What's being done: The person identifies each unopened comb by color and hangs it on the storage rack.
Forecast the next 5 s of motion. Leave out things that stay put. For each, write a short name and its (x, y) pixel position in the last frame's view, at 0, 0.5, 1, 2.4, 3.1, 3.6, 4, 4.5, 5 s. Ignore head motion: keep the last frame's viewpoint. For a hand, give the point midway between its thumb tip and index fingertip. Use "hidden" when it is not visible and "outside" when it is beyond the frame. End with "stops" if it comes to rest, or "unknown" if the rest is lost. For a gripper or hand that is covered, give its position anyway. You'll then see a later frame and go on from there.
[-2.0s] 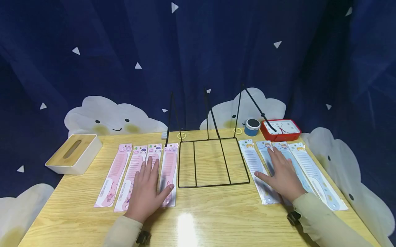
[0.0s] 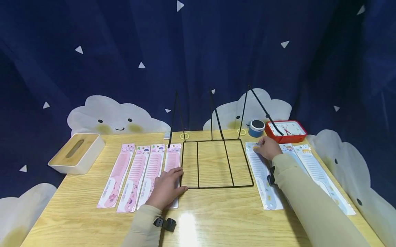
packaged pale blue wide-tooth comb: (261, 176) (260, 176) (239, 182) (222, 166) (214, 141) (209, 125) (210, 119) stops
right hand: (258, 148) (258, 140) (241, 146) (227, 132) (220, 111) (217, 95) (221, 98) (248, 118) (273, 144)

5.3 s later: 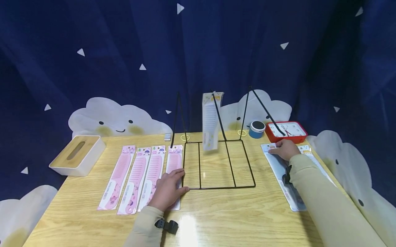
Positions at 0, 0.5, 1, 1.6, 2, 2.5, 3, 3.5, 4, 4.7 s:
packaged blue comb: (280, 174) (279, 173) (268, 170) (253, 177) (238, 183) (230, 179) (225, 165) (219, 152) (217, 141) (213, 131)
right hand: (275, 150) (272, 142) (265, 135) (254, 141) (239, 147) (233, 142) (229, 133) (226, 122) (223, 111) (219, 102)

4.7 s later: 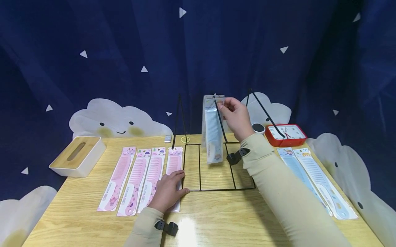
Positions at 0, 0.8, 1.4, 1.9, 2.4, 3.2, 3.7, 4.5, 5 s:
packaged blue comb: (303, 178) (303, 178) (303, 178) (303, 178) (295, 174) (287, 183) (259, 184) (232, 180) (231, 178)
right hand: (220, 104) (229, 110) (266, 134) (286, 147) (291, 147) (273, 145) (257, 143) (231, 145) (231, 141)

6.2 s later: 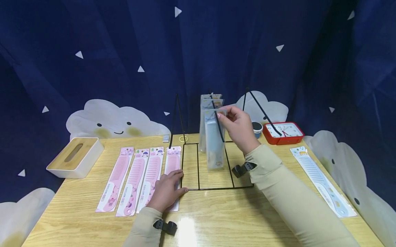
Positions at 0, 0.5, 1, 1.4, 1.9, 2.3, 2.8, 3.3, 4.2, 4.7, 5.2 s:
packaged pale blue wide-tooth comb: (321, 180) (321, 180) (321, 180) (321, 180) (321, 180) (306, 165) (305, 181) (285, 183) (240, 182) (225, 177) (219, 156)
right hand: (218, 113) (220, 114) (241, 124) (270, 134) (298, 146) (301, 152) (294, 150) (271, 143) (239, 149) (229, 141) (224, 131)

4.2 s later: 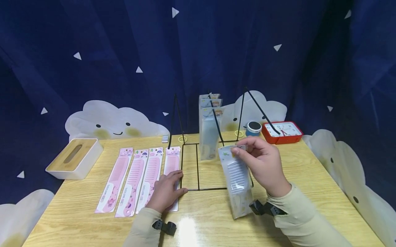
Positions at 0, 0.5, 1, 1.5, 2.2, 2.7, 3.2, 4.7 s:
packaged pale blue wide-tooth comb: (237, 181) (223, 176) (218, 156) (215, 148) stops
left hand: (187, 181) (187, 181) (187, 181) (187, 181) (187, 181) (187, 181) (187, 182) (170, 151)
right hand: (237, 148) (227, 141) (223, 131) (221, 123) (236, 147) (243, 164) (245, 173) (245, 174)

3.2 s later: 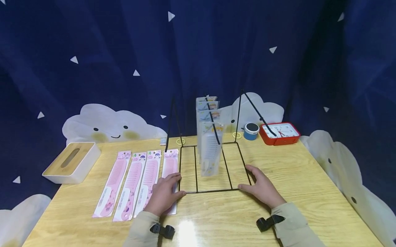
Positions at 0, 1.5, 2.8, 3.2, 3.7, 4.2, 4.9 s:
packaged pink comb: (170, 172) (170, 172) (168, 183) (173, 188) (169, 189) (172, 182) (178, 155)
left hand: (185, 184) (168, 153) (163, 148) (166, 150) (166, 156) (165, 149) (168, 131)

